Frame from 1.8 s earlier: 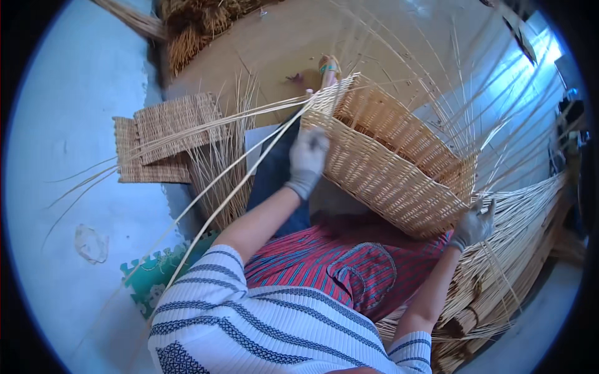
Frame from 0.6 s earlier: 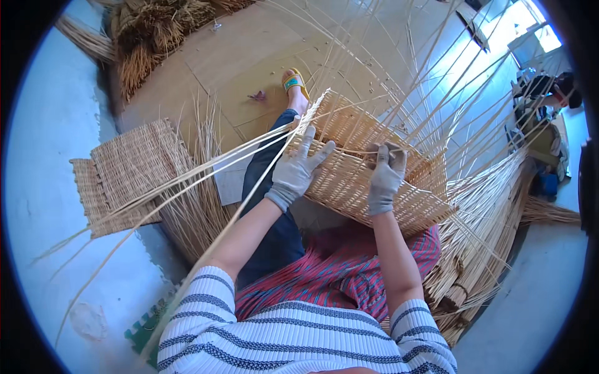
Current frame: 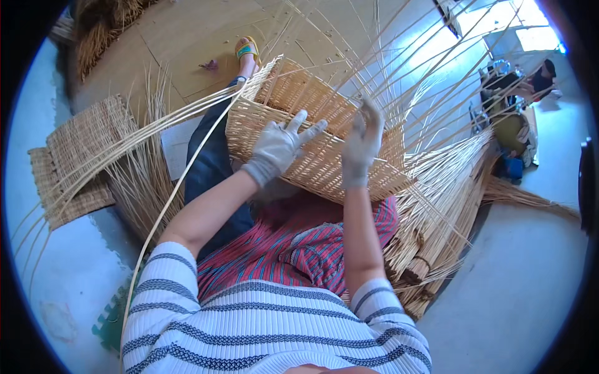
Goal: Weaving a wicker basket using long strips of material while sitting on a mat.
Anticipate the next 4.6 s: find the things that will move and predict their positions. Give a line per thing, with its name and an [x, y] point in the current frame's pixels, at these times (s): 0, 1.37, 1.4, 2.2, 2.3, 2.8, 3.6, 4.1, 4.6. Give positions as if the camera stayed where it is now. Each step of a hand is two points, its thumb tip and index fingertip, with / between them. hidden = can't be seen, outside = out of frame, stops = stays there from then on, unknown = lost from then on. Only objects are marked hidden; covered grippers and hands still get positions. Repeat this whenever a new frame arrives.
rectangular wicker basket: [316, 140] [336, 146] [334, 143] [296, 130] [298, 129] [304, 132] [320, 137] [327, 140] [330, 147]
long wicker strip: [351, 138] [396, 193] [396, 193] hidden hidden hidden hidden hidden hidden
long wicker strip: hidden hidden hidden [262, 138] [305, 123] [298, 67] [345, 133] [363, 124] [382, 154]
left hand: [295, 142]/[316, 120] [353, 175]/[371, 163] [334, 165]/[346, 153] [251, 111]/[262, 85] [260, 110]/[264, 92] [257, 92]/[253, 86] [303, 117]/[289, 116] [318, 154]/[340, 132] [375, 153]/[366, 148]
right hand: [361, 117]/[371, 102] [388, 211]/[394, 204] [368, 203]/[371, 194] [277, 172]/[274, 161] [343, 160]/[339, 155] [327, 80]/[357, 62] [363, 128]/[370, 118] [380, 115]/[399, 99] [363, 162]/[381, 152]

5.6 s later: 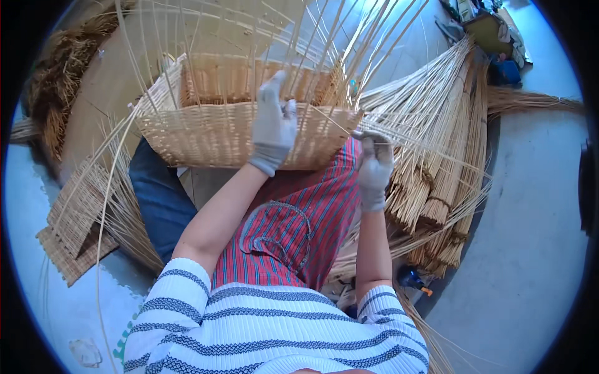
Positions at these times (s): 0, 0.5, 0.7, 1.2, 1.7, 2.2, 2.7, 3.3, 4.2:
rectangular wicker basket: [245, 114] [242, 112] [240, 117] [245, 111] [251, 112] [244, 106] [229, 109] [238, 108] [242, 107]
long wicker strip: [344, 129] [428, 157] [430, 151] hidden hidden hidden hidden hidden hidden
long wicker strip: hidden hidden hidden [119, 225] [165, 37] [202, 88] [254, 97] [296, 78] [288, 102]
left hand: [302, 103]/[296, 82] [336, 135]/[351, 108] [220, 138]/[218, 127] [153, 133]/[143, 116] [162, 130]/[150, 107] [184, 133]/[172, 99] [207, 124]/[210, 97] [256, 120]/[274, 93] [263, 109]/[282, 95]
right hand: [371, 132]/[372, 127] [362, 112]/[373, 92] [366, 109]/[377, 96] [163, 57]/[202, 53] [135, 71]/[142, 53] [218, 73]/[216, 68] [266, 88]/[265, 81] [319, 61]/[340, 38] [290, 108]/[294, 94]

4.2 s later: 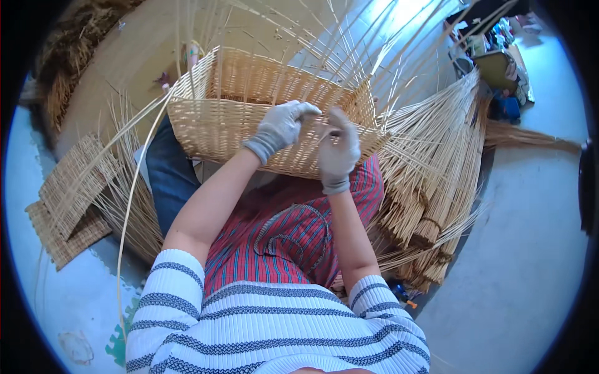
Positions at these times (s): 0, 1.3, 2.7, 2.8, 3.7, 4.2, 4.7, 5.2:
left hand: [295, 121]/[316, 111] [192, 174]/[193, 161] [150, 240]/[152, 239] [150, 238]/[151, 237] [162, 244]/[157, 239] [149, 249]/[145, 248] [179, 243]/[170, 238] [172, 239]/[165, 230]
right hand: [327, 126]/[334, 115] [355, 114]/[363, 118] [376, 104]/[381, 105] [401, 109]/[399, 110] [225, 212]/[218, 197] [225, 226]/[219, 216] [228, 229]/[223, 217] [232, 231]/[226, 219]

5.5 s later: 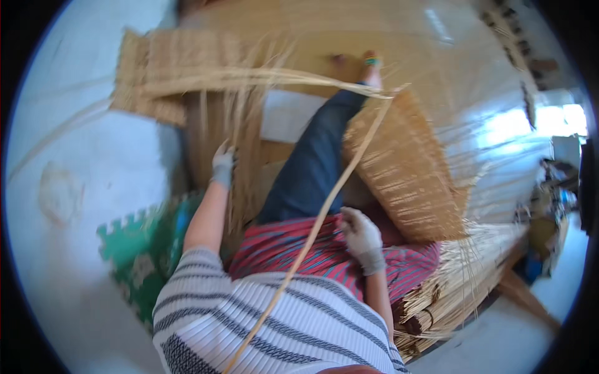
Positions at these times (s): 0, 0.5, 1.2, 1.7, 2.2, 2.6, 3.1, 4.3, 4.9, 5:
rectangular wicker basket: [404, 170] [404, 170] [422, 174] [424, 174] [427, 179] [423, 172] [423, 161] [419, 149] [422, 155] [430, 162]
thin wicker strip: [234, 117] [379, 138] [497, 267] [476, 261] [482, 212] [470, 274] hidden hidden hidden hidden
long wicker strip: hidden hidden hidden hidden hidden hidden [288, 78] [415, 145] [411, 146] [437, 190]
left hand: [233, 148]/[230, 143] [383, 157]/[383, 154] [433, 198]/[451, 190] [432, 196]/[449, 188] [442, 209]/[463, 208] [434, 224]/[455, 217] [369, 93]/[365, 88] [391, 100]/[390, 103] [386, 109]/[387, 95] [383, 106]/[381, 94]
right hand: [344, 223]/[345, 212] [387, 189]/[401, 171] [488, 267]/[492, 261] [469, 242]/[469, 241] [496, 212]/[514, 212] [449, 236]/[466, 232] [372, 171]/[373, 160] [432, 172]/[429, 170] [418, 165]/[432, 155] [402, 141]/[421, 126]

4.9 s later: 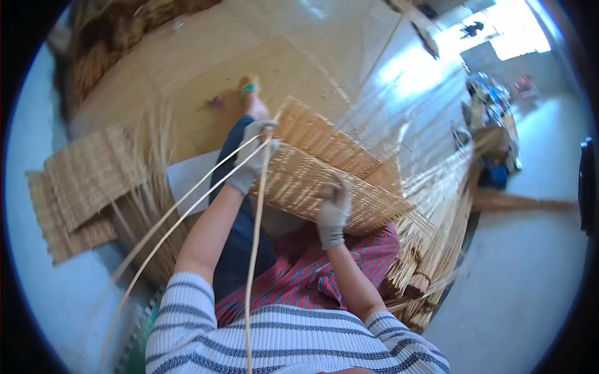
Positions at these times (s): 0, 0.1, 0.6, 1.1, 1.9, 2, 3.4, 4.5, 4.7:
rectangular wicker basket: [328, 173] [339, 176] [351, 180] [361, 181] [358, 180] [360, 180] [337, 182] [350, 178] [347, 176]
long wicker strip: [314, 166] [359, 193] [338, 178] [385, 196] [439, 230] [436, 231] hidden hidden hidden
long wicker strip: hidden hidden hidden hidden hidden hidden [165, 218] [335, 99] [352, 120]
left hand: [275, 141]/[270, 127] [270, 141]/[264, 129] [317, 147]/[314, 142] [328, 169]/[338, 148] [367, 199]/[385, 186] [373, 200]/[391, 189] [246, 154]/[244, 146] [278, 167]/[294, 138] [276, 165]/[293, 141]
right hand: [328, 183]/[338, 166] [302, 169]/[315, 145] [336, 187]/[343, 179] [366, 186]/[373, 178] [422, 201]/[440, 201] [418, 206]/[433, 206] [259, 217]/[253, 210] [337, 113]/[354, 91] [365, 124]/[391, 108]

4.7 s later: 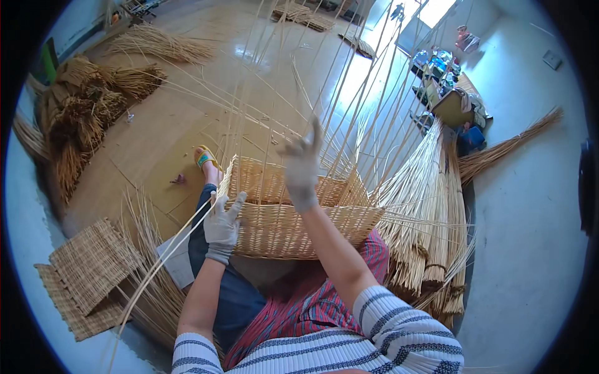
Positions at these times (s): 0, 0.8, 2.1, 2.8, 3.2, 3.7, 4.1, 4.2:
rectangular wicker basket: [295, 209] [297, 211] [284, 212] [270, 211] [271, 212] [284, 212] [291, 211] [291, 210]
long wicker strip: [276, 159] [337, 186] hidden hidden hidden hidden hidden hidden
long wicker strip: hidden hidden [156, 246] [268, 205] [250, 168] [298, 205] [352, 210] [380, 215]
left hand: [237, 220]/[242, 195] [316, 222]/[326, 201] [210, 207]/[206, 205] [232, 204]/[229, 198] [230, 198]/[225, 198] [268, 228]/[272, 204] [271, 218]/[284, 199] [292, 225]/[306, 203]
right hand: [289, 158]/[308, 132] [346, 187]/[357, 171] [236, 258]/[228, 252] [303, 205]/[301, 203] [279, 163]/[280, 144] [309, 210]/[317, 197] [331, 199]/[342, 187] [332, 191]/[338, 176]

